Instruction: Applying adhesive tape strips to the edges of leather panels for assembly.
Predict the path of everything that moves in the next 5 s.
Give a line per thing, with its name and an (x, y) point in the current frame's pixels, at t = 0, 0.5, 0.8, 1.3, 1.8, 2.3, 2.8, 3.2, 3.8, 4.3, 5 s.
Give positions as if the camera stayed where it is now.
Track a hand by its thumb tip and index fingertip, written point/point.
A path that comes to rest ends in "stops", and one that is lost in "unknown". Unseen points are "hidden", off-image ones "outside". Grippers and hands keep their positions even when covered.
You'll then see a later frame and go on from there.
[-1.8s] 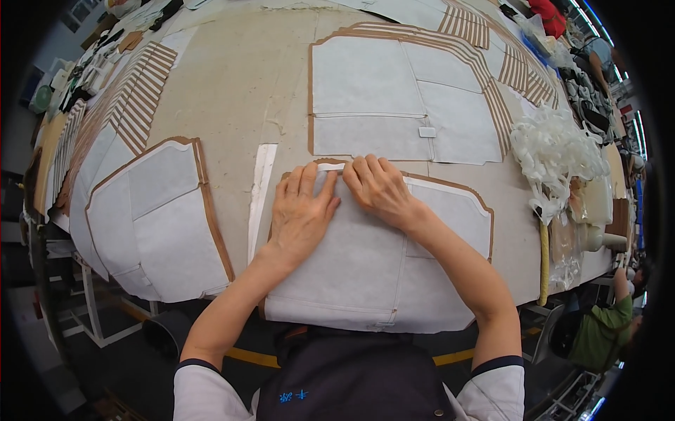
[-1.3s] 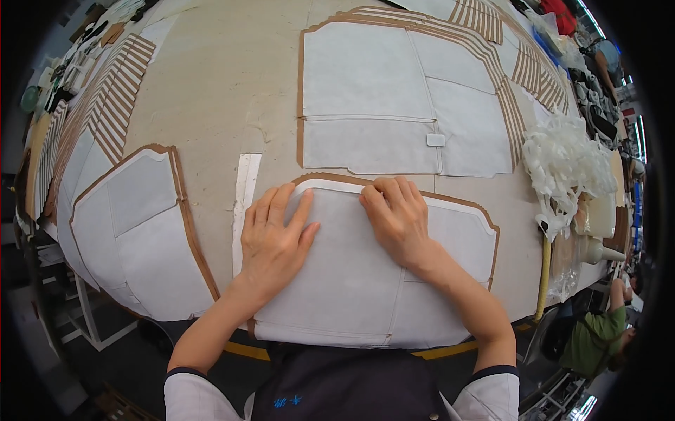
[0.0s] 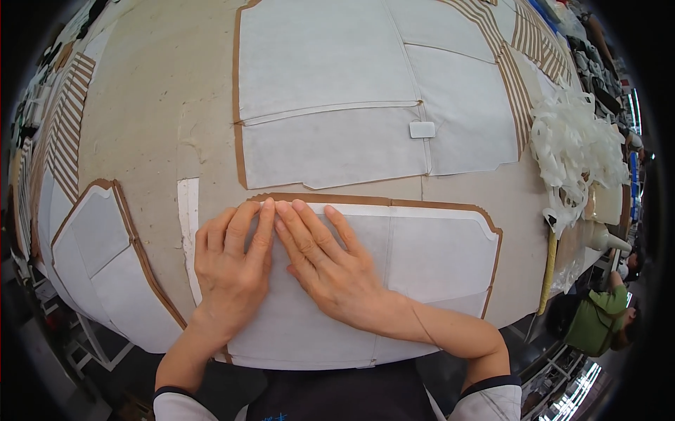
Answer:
white leather panel with brown edges: (359, 284) (362, 281) (357, 276) (370, 291) (382, 352) (167, 411) (109, 296) (103, 282) stops
white leather panel with brown edges: (380, 79) (380, 79) (380, 79) (380, 79) (380, 79) (380, 79) (380, 79) (386, 70) outside (459, 307) (327, 249)
white tape strip: (388, 212) (390, 212) (383, 200) (399, 218) (425, 298) (118, 256) (68, 233) (74, 221) stops
left hand: (262, 239)/(269, 205) (235, 255)/(226, 220) (242, 218)/(231, 200) (251, 204)/(243, 177) (184, 315)/(177, 291) (101, 411)/(95, 405) (42, 258)/(41, 256) (116, 205)/(116, 196) (304, 130)/(308, 101) (240, 143)/(278, 150) (205, 205)/(203, 179)
right hand: (302, 267)/(290, 224) (486, 265)/(504, 243) (484, 242)/(494, 238) (496, 291)/(501, 281) (539, 315)/(543, 300) (273, 359)/(281, 340) (118, 241)/(124, 230) (336, 172)/(327, 166) (496, 11)/(504, 0) outside (421, 348)/(424, 335)

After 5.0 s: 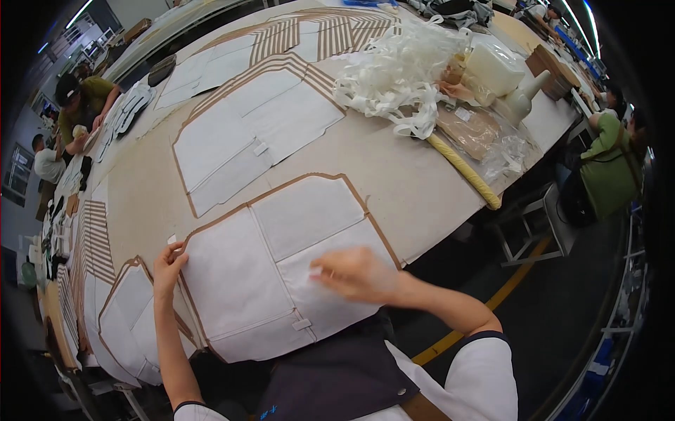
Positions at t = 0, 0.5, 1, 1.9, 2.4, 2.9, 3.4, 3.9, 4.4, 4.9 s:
white leather panel with brown edges: (280, 265) (293, 268) stops
white tape strip: hidden (413, 124) (465, 109) (542, 148) (561, 156) (554, 164) (564, 241) (389, 242) (275, 248) (228, 275)
left hand: (186, 253)/(184, 242) (366, 140)/(368, 128) (395, 125)/(394, 105) (385, 116)/(386, 106) (381, 120)/(387, 107) (499, 195)/(526, 176) (350, 56)/(354, 60) (376, 222)/(389, 185) (224, 266)/(222, 263) (197, 223)/(207, 213)
right hand: (322, 278)/(323, 269) (415, 140)/(421, 138) (495, 126)/(490, 126) (611, 198)/(612, 192) (617, 192)/(616, 175) (585, 221)/(574, 213) (594, 281)/(595, 274) (397, 255)/(390, 243) (337, 230)/(337, 233) (298, 370)/(287, 351)

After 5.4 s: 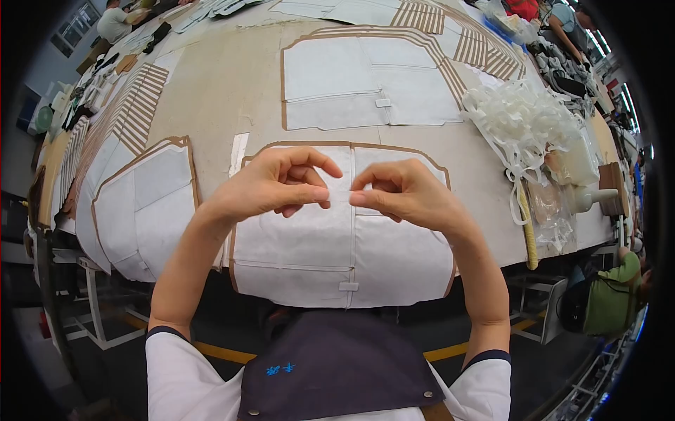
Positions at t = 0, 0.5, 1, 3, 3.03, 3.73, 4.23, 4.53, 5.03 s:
white tape strip: (340, 198) (354, 164) (352, 158) stops
left hand: (331, 196)/(337, 182) (328, 160)/(322, 165) (327, 153)/(319, 157) (323, 150)/(315, 154) (323, 151)/(315, 155) (338, 182)/(349, 159) (337, 182)/(348, 166) (334, 182)/(348, 165) (328, 183)/(350, 162)
right hand: (354, 190)/(360, 198) (382, 166)/(385, 172) (380, 157)/(387, 163) (376, 156)/(387, 159) (377, 156)/(387, 159) (376, 159)/(384, 160) (424, 167)/(427, 173) (420, 163)/(425, 171) (418, 162)/(424, 170)

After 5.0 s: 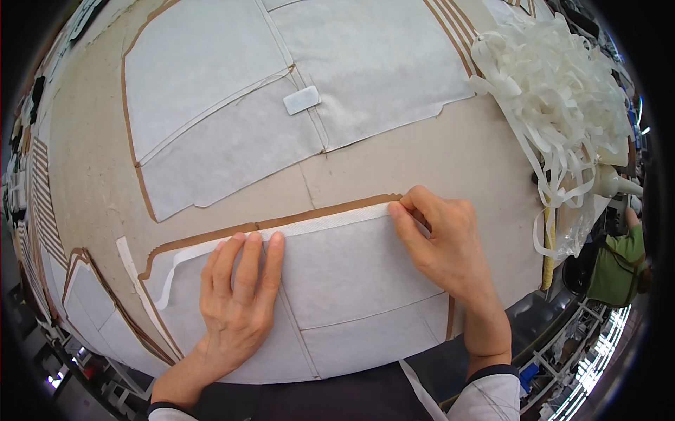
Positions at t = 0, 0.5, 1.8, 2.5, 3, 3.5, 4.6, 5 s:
white tape strip: (269, 233) (264, 236) (265, 232) (268, 231) (269, 229) (263, 225) (267, 217) (262, 224)
left hand: (253, 275)/(272, 240) (319, 269)/(333, 236) (365, 251)/(393, 211) (376, 243)/(399, 211) (370, 251)/(414, 221) (386, 254)/(420, 222) (210, 270)/(202, 248) (158, 269)/(163, 268)
right hand: (396, 206)/(409, 217) (393, 208)/(407, 219) (427, 219)/(437, 234) (431, 222)/(436, 234) (432, 221)/(437, 233) (446, 252)/(444, 232) (270, 253)/(248, 247) (279, 255)/(252, 243)

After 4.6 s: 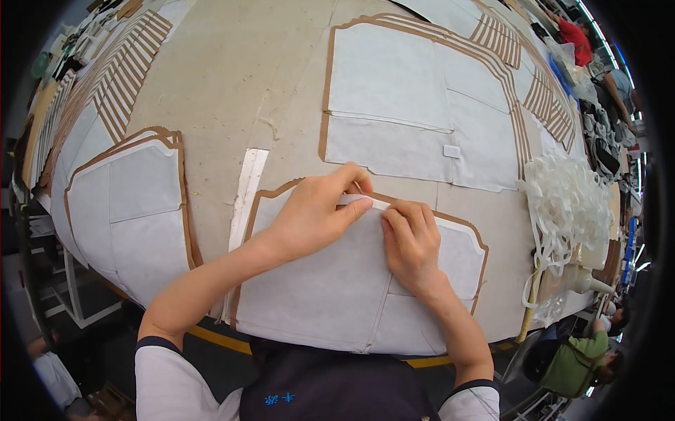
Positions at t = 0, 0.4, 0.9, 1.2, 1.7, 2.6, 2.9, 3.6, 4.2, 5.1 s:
white leather panel with brown edges: (364, 274) (364, 274) (364, 274) (364, 274) (364, 274) (364, 274) (364, 274) (364, 274) (362, 271) (99, 247)
white tape strip: (382, 206) (381, 208) (386, 214) (386, 212) (388, 211) (387, 207) (399, 208) (399, 208) (397, 202) (72, 157)
left hand: (369, 213)/(365, 196) (297, 193)/(294, 196) (294, 193)/(285, 199) (295, 193)/(286, 197) (297, 192)/(288, 192) (271, 203)/(267, 206) (247, 222)/(245, 222) (257, 231)/(256, 207) (256, 228)/(250, 213) (39, 236)/(42, 235)
right hand: (391, 227)/(389, 214) (392, 232)/(388, 213) (378, 234)/(379, 211) (372, 236)/(372, 209) (318, 224)/(316, 194) (323, 226)/(303, 193) (307, 229)/(287, 198) (319, 240)/(286, 215) (473, 279)/(476, 274) (182, 201)/(195, 194)

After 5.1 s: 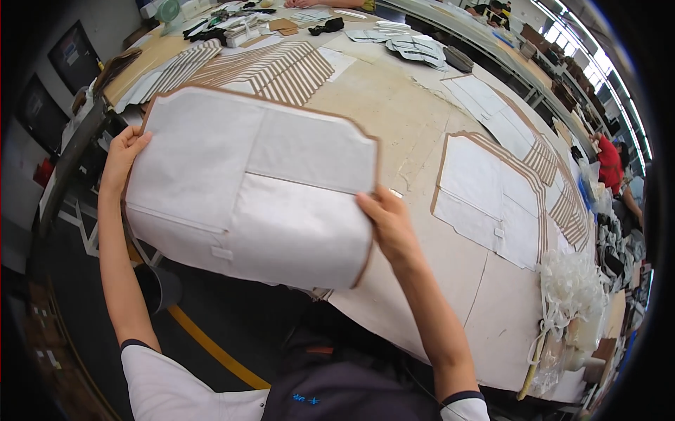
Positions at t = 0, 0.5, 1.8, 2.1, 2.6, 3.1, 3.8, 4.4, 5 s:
white leather panel with brown edges: (248, 184) (262, 184) stops
white leather panel with brown edges: (491, 200) (496, 201) (495, 253) (430, 307) (411, 305) stops
white tape strip: (266, 105) (264, 131) (264, 131) (264, 131) (264, 131) hidden hidden hidden hidden
white tape strip: hidden hidden hidden hidden hidden (539, 341) (533, 339) (543, 316) (544, 303)
left hand: (150, 134)/(151, 136) (217, 138)/(217, 131) (431, 176)/(443, 199) (405, 207)/(403, 214) (428, 205)/(432, 195) (555, 322)/(560, 315) (551, 307)/(553, 302) (542, 300)/(537, 298) (542, 293)/(538, 290)
right hand: (357, 193)/(354, 195) (449, 226)/(452, 221) (515, 334)/(538, 306) (388, 359)/(396, 350) (494, 346)/(498, 343) (533, 348)/(536, 351) (524, 366)/(527, 366) (543, 344)/(545, 343) (543, 319)/(547, 313)

